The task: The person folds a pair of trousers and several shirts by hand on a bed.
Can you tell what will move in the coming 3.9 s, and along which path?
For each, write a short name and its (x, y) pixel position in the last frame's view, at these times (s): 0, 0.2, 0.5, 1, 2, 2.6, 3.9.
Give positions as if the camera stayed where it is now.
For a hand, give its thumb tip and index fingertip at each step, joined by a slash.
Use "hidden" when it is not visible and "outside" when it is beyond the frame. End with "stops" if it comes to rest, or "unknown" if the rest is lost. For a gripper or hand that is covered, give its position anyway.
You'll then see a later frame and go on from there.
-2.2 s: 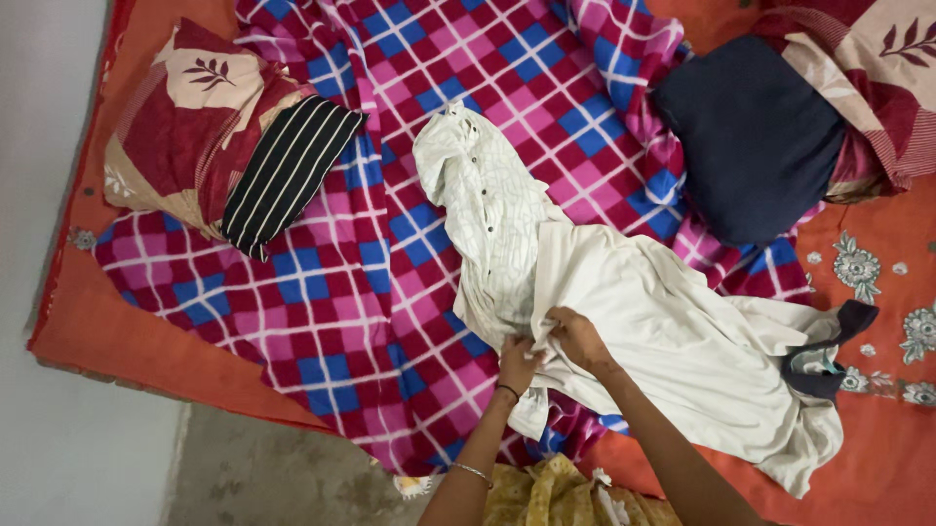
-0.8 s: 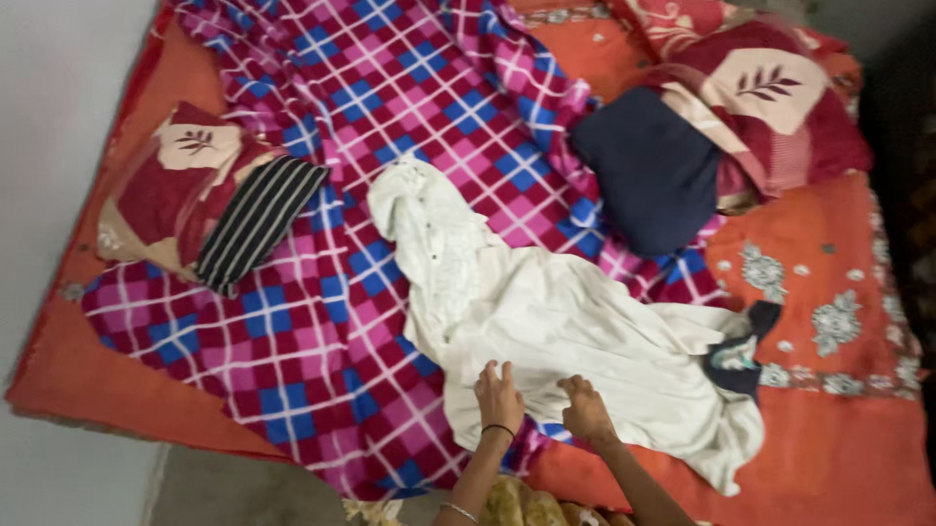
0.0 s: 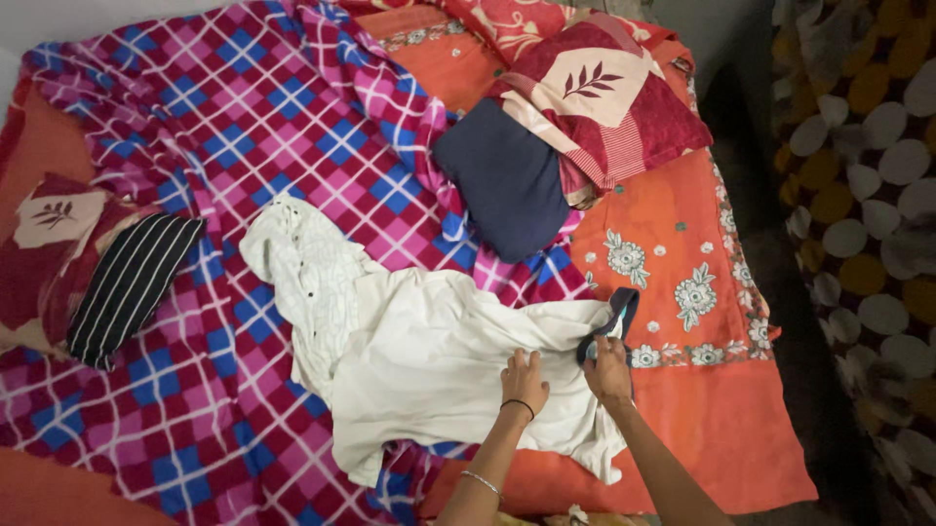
white and navy polo shirt: (471, 365) (470, 368) (468, 377) (482, 359) (488, 350) (513, 351) (527, 350)
left hand: (545, 385)/(537, 354) (548, 358)/(540, 331) (534, 321)/(533, 302) (561, 271)/(555, 256) (601, 445)/(599, 396) (630, 473)/(632, 450) (382, 446)/(371, 437)
right hand: (589, 360)/(598, 334) (597, 333)/(612, 308) (582, 327)/(599, 326) (627, 304)/(634, 296) (646, 395)/(640, 397) (680, 424)/(683, 412) (446, 452)/(444, 444)

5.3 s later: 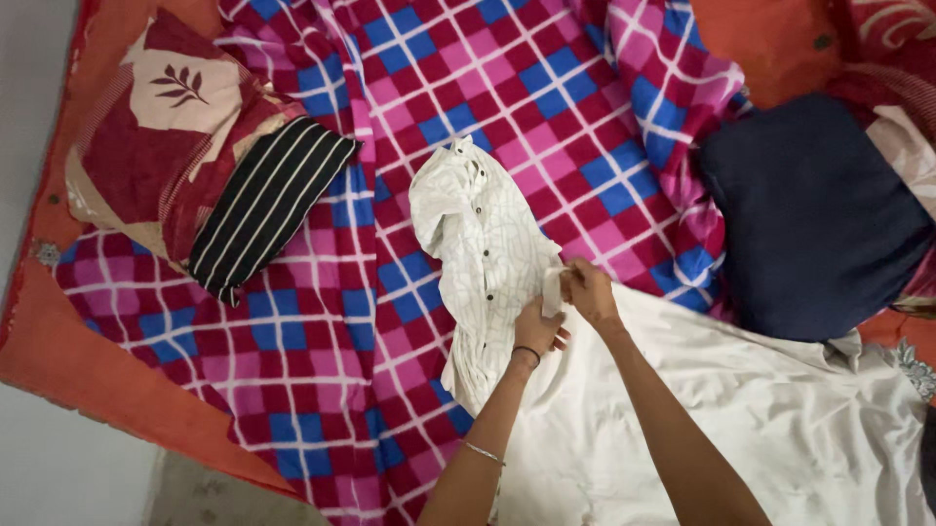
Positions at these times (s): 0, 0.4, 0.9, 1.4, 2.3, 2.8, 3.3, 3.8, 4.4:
white and navy polo shirt: (717, 435) (720, 444) (721, 440) (714, 426) (712, 420) (721, 431) (720, 441) (714, 436) (711, 461)
left hand: (561, 315)/(558, 306) (530, 319)/(515, 314) (533, 443)/(517, 419) (513, 473)/(497, 453) (502, 480)/(483, 482) (523, 499)/(506, 476) outside/(581, 480) (580, 525)/(589, 476) (593, 522)/(598, 505)
right hand: (566, 274)/(566, 278) (562, 284)/(557, 259) (597, 450)/(608, 422) (605, 524)/(610, 483) outside/(658, 510) (638, 523)/(630, 496) outside/(609, 491) (612, 500)/(606, 472) (630, 497)/(621, 468)

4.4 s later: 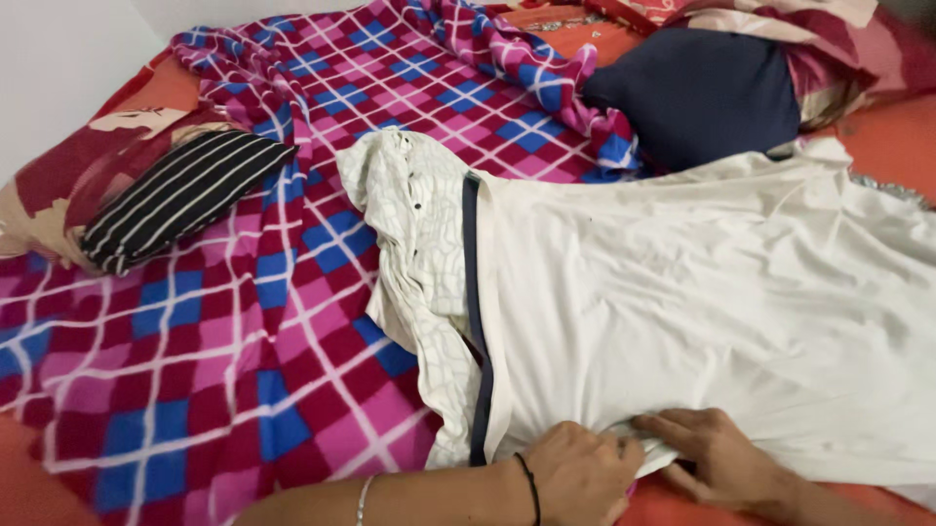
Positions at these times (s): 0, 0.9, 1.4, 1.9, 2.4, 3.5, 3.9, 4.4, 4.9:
white and navy polo shirt: (724, 314) (703, 319) (681, 303) (667, 293) (667, 290) (707, 294) (716, 305) (701, 300) (676, 290)
left hand: (618, 490)/(616, 457) (497, 375)/(517, 353) (518, 352)/(527, 338) (501, 326)/(499, 320) (507, 278)/(497, 265) (746, 396)/(764, 364) (791, 406)/(808, 393) (822, 365)/(808, 356) (888, 376)/(881, 352)
right hand: (668, 463)/(635, 416) (688, 371)/(686, 353) (666, 332)/(674, 321) (664, 337)/(676, 321) (671, 326)/(678, 315) (827, 428)/(840, 399) (845, 412)/(870, 406) (925, 385)/(898, 356) (913, 367)/(930, 334)

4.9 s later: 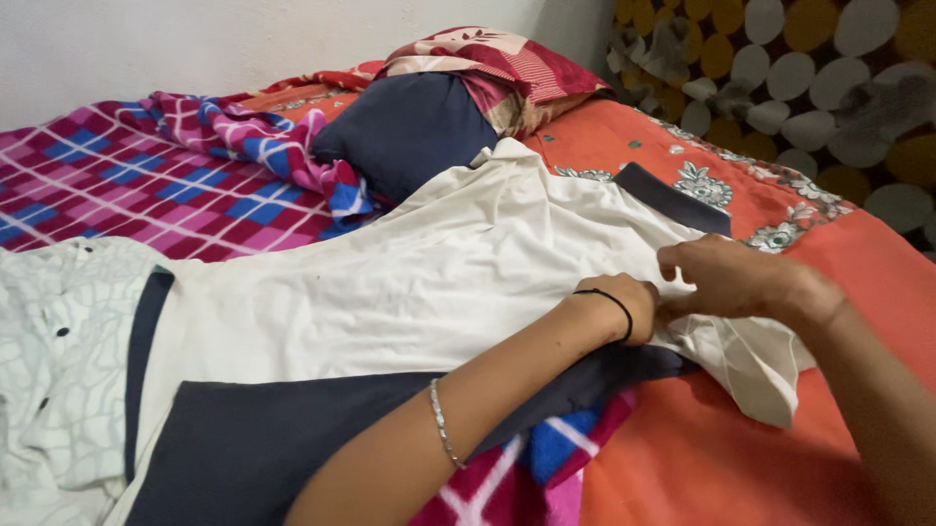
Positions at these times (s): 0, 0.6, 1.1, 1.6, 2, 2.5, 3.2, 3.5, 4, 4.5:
white and navy polo shirt: (461, 314) (453, 317) (448, 317) (443, 314) (443, 313) (479, 311) (480, 314) (468, 306) (430, 316) (402, 327)
left hand: (654, 327)/(645, 307) (659, 277)/(646, 272) (642, 271)/(634, 265) (716, 339)/(713, 322) (714, 347)/(712, 333) (546, 381)/(535, 355) (448, 396)/(432, 359) (351, 404)/(337, 377) (269, 418)/(275, 373) (235, 400)/(196, 371)
right hand: (664, 310)/(664, 276) (672, 273)/(695, 275) (726, 249)/(715, 240) (755, 316)/(757, 285) (762, 307)/(753, 263) (593, 353)/(565, 326) (494, 391)/(470, 351) (415, 387)/(398, 349) (342, 397)/(346, 379) (276, 448)/(256, 413)

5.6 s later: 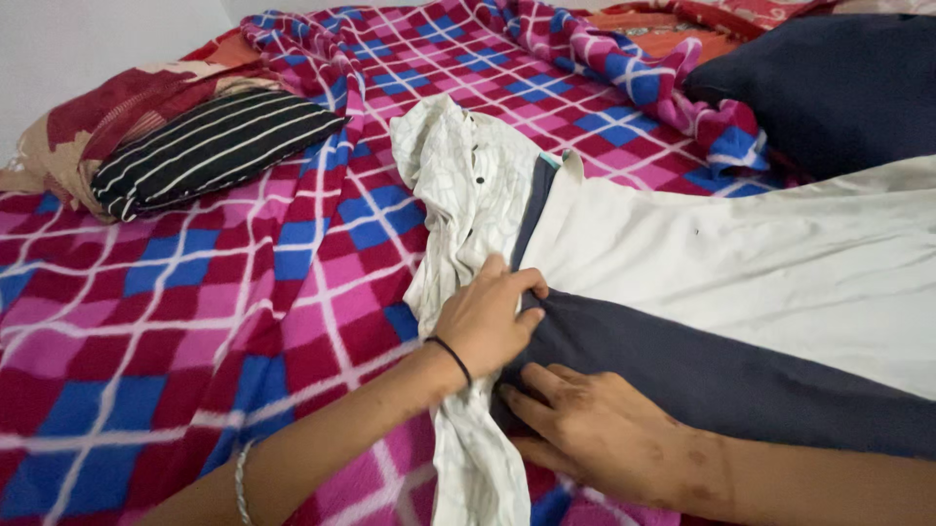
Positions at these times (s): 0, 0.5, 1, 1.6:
white and navy polo shirt: (775, 321) (773, 330) (768, 324) (749, 312)
left hand: (538, 320)/(539, 299) (590, 246)/(597, 228) (586, 207)/(599, 181) (525, 268)/(534, 233)
right hand: (524, 438)/(518, 406) (606, 234)/(597, 228) (606, 234)/(603, 199) (548, 269)/(544, 220)

